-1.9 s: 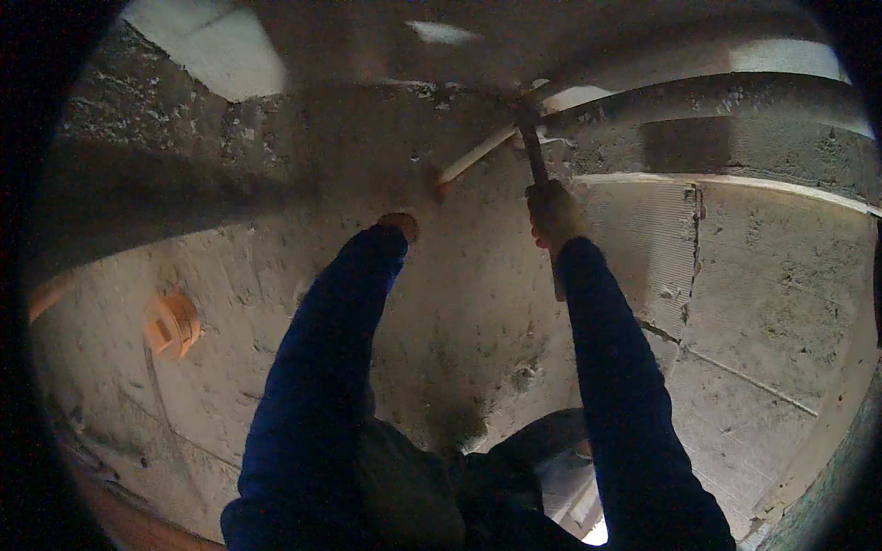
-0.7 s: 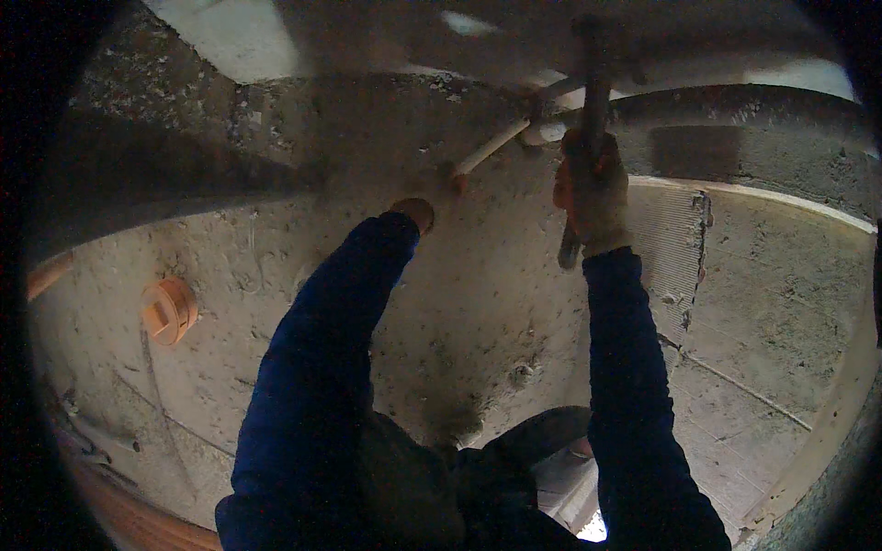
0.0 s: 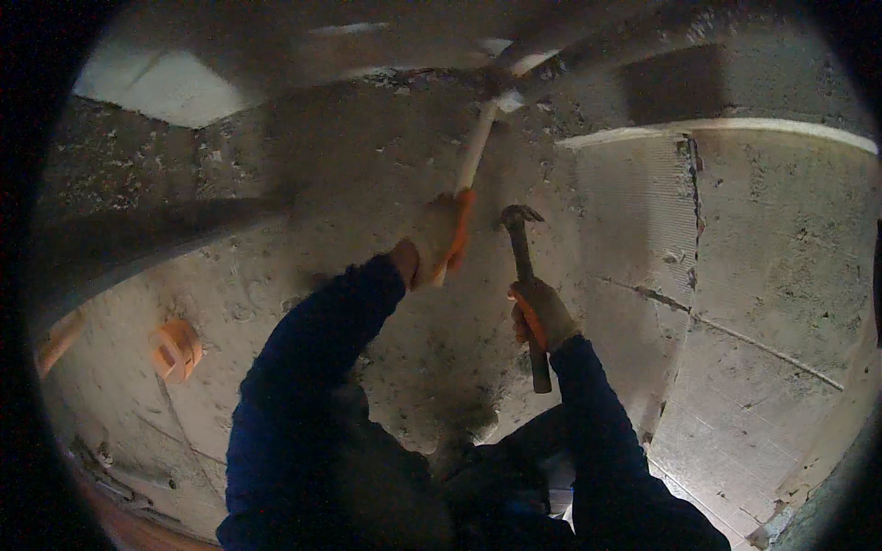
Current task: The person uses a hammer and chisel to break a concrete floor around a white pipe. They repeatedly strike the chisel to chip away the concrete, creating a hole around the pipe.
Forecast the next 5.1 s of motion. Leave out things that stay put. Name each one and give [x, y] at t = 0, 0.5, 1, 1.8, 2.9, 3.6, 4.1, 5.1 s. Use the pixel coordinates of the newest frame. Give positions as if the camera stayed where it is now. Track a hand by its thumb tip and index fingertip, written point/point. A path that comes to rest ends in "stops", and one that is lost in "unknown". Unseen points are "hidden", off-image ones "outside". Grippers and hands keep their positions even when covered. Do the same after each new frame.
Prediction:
claw hammer: [526, 280] [521, 285] [519, 284] [641, 170] [554, 176] [616, 173] [619, 171] [535, 256]
short white pipe: [469, 172] [456, 175] [472, 177] [483, 163] [499, 162] [501, 166] [502, 170] [494, 179]
left hand: [465, 211]/[463, 219] [444, 189]/[433, 180] [460, 192]/[454, 172] [472, 185]/[468, 192] [493, 188]/[491, 198] [501, 211]/[497, 212] [501, 174]/[504, 199] [492, 189]/[493, 205]
right hand: [515, 285]/[514, 294] [508, 289]/[509, 296] [504, 289]/[508, 297] [614, 170]/[606, 169] [536, 164]/[534, 173] [616, 159]/[604, 161] [616, 167]/[592, 162] [523, 247]/[520, 255]

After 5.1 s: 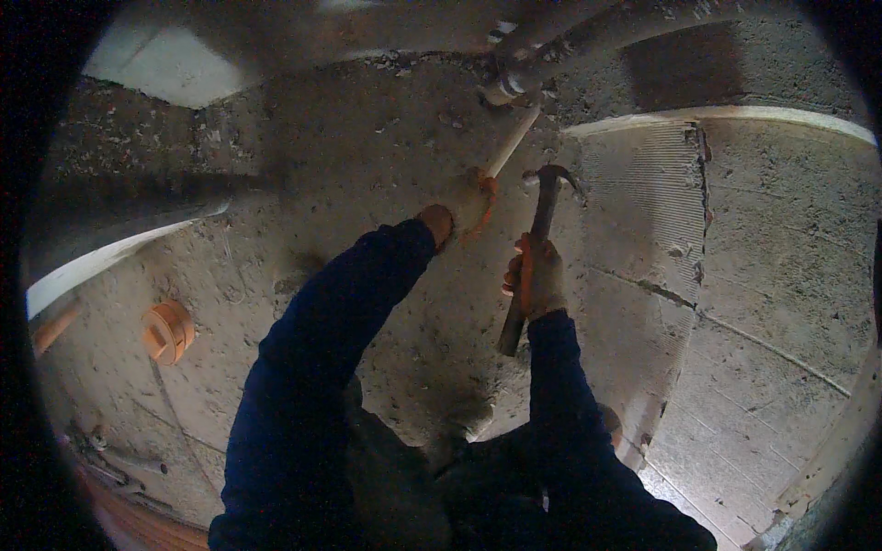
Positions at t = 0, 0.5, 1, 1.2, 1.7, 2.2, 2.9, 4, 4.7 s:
claw hammer: [536, 245] [658, 168] [583, 155] [630, 142] [606, 146] [573, 148] [551, 231] [543, 170] [576, 179]
short white pipe: [496, 164] [498, 159] [505, 155] [502, 155] [500, 152] [500, 154] [485, 171] [473, 159] [479, 159]
left hand: [494, 174]/[494, 191] [490, 175]/[492, 189] [513, 175]/[505, 195] [506, 164]/[501, 190] [509, 190]/[492, 197] [514, 177]/[497, 195] [475, 188]/[473, 198] [456, 167]/[465, 188] [469, 174]/[468, 194]
right hand: [524, 235]/[520, 244] [660, 167]/[633, 137] [576, 143]/[569, 149] [606, 126]/[596, 127] [592, 130]/[582, 132] [553, 129]/[552, 141] [553, 222]/[534, 229] [542, 154]/[535, 160] [566, 172]/[552, 173]

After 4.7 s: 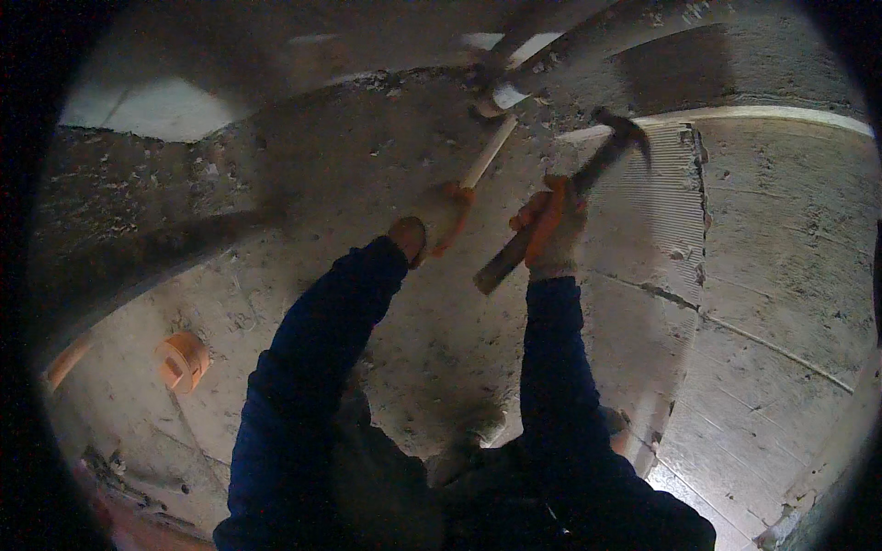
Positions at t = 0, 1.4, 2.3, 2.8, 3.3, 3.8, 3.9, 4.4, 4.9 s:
claw hammer: [572, 190] [503, 260] [492, 279] stops
short white pipe: [475, 174] [399, 233] [341, 267] [346, 256] [355, 249] [382, 213] [390, 198] [386, 154] [364, 129]
long grey pipe: [627, 28] [627, 28] [677, 39] [677, 152] [669, 120] [636, 256] [624, 257] [530, 306] [517, 329]
left hand: [466, 190]/[467, 210] [380, 265]/[382, 262] [327, 308]/[328, 299] [337, 307]/[337, 282] [338, 301]/[338, 283] [358, 257]/[358, 239] [366, 240]/[363, 215] [351, 188]/[360, 196] [326, 169]/[332, 166]
right hand: [562, 182]/[548, 184] [494, 284]/[512, 281] unknown

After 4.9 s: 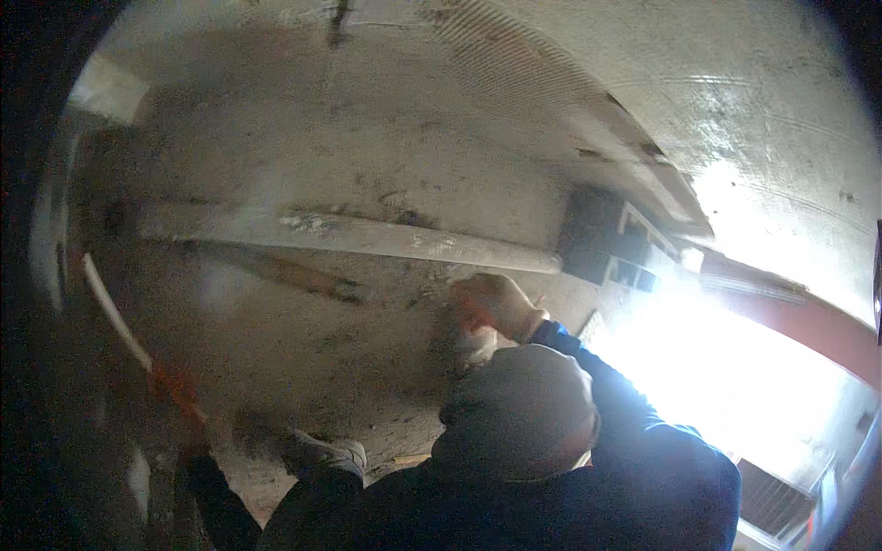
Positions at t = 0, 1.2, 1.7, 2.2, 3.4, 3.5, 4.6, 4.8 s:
claw hammer: [269, 267] [269, 267] [269, 267] [266, 234] [189, 273] [191, 284] [135, 129] [158, 149]
short white pipe: [131, 342] [130, 328] [179, 286] [164, 363] [189, 470] [186, 469] [179, 437] [182, 424]
long grey pipe: [358, 236] [507, 253] [511, 266] [449, 319] stops
left hand: [157, 388]/[159, 374] [153, 372]/[161, 356] [203, 325]/[201, 320] [188, 424]/[188, 406] [233, 494]/[225, 479] [233, 494]/[225, 479] [228, 473]/[218, 457] [230, 459]/[214, 442]
right hand: [459, 289]/[448, 290] [559, 329]/[572, 307] [477, 275]/[480, 247] [333, 250]/[326, 214] [215, 198]/[199, 189] [210, 201]/[194, 192] [154, 143]/[166, 129] [191, 139]/[214, 141]

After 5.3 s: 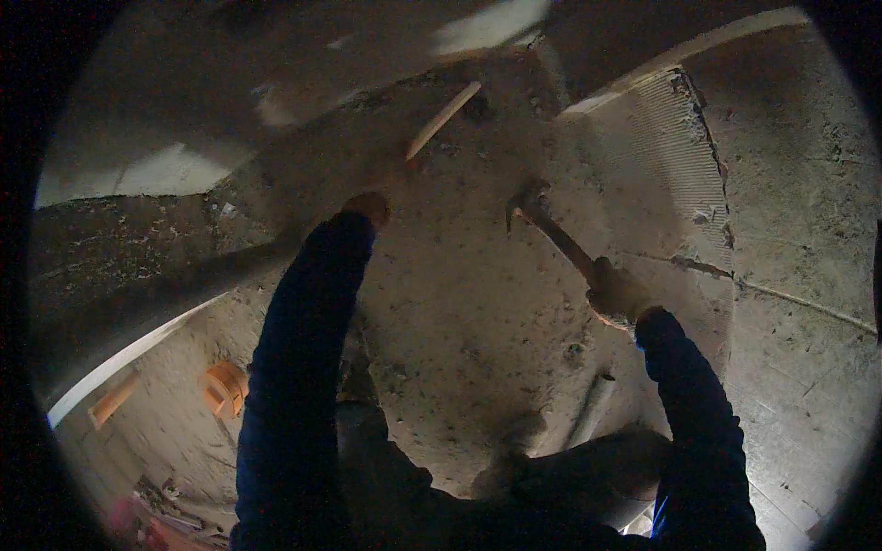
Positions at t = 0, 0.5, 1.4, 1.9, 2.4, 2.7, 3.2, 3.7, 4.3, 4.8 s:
claw hammer: [569, 248] [564, 243] [576, 252] [494, 95] [473, 81] [520, 153] [543, 160] [523, 188] [546, 223] [466, 212]
short white pipe: [426, 135] [428, 141] [347, 287] [327, 304] [314, 318] [322, 318] [326, 313] [333, 314] [313, 291] [329, 315]
left hand: [405, 198]/[404, 187] [418, 179]/[418, 178] [339, 338]/[333, 307] [325, 354]/[322, 334] [315, 367]/[314, 347] [322, 368]/[320, 345] [324, 363]/[322, 345] [332, 363]/[323, 340] [317, 339]/[305, 319] [319, 365]/[307, 341]
right hand: [592, 293]/[599, 272] [590, 288]/[596, 269] [623, 273]/[611, 248] [503, 152]/[509, 140] [476, 134]/[488, 136] [523, 180]/[532, 186] [536, 172]/[533, 185] [520, 212]/[524, 222] [588, 233]/[584, 214] [433, 225]/[432, 203]

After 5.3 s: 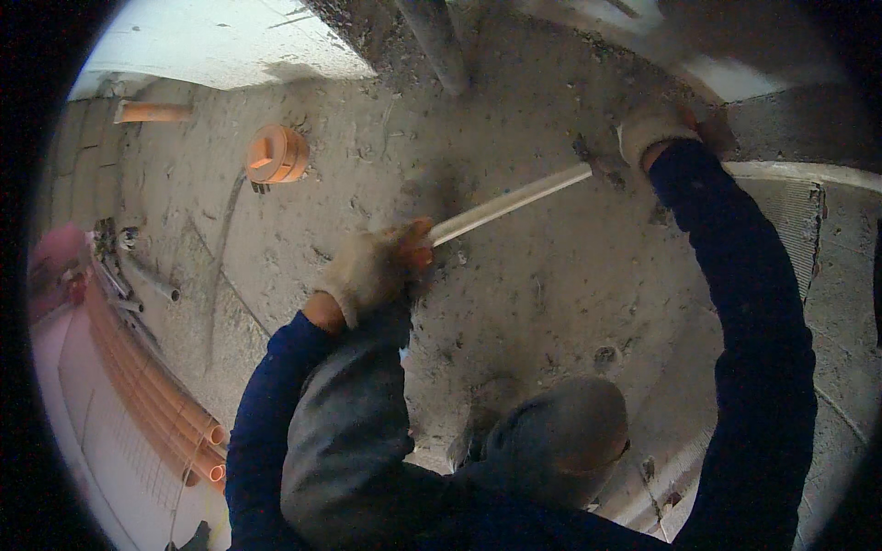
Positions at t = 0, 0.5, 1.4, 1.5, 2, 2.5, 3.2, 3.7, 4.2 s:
claw hammer: [648, 145] [652, 162] [660, 166] [658, 169] [666, 226] [606, 215] [571, 141] [602, 164] [607, 164]
short white pipe: [475, 218] [432, 167] [354, 281] [351, 267] [415, 234] [446, 175] [436, 163] stops
left hand: [418, 255]/[422, 226] [401, 210]/[398, 196] [345, 324]/[347, 315] [349, 320]/[350, 307] [384, 280]/[384, 252] [432, 210]/[432, 208] [427, 186]/[439, 197] [426, 184]/[434, 198] [427, 186]/[431, 200]
right hand: [634, 141]/[638, 136] [628, 147]/[622, 115] [652, 152]/[667, 155] [654, 155]/[665, 158] [667, 243]/[671, 227] [587, 213]/[596, 206] [555, 142]/[550, 152] [600, 165]/[575, 152] [594, 156]/[570, 152]

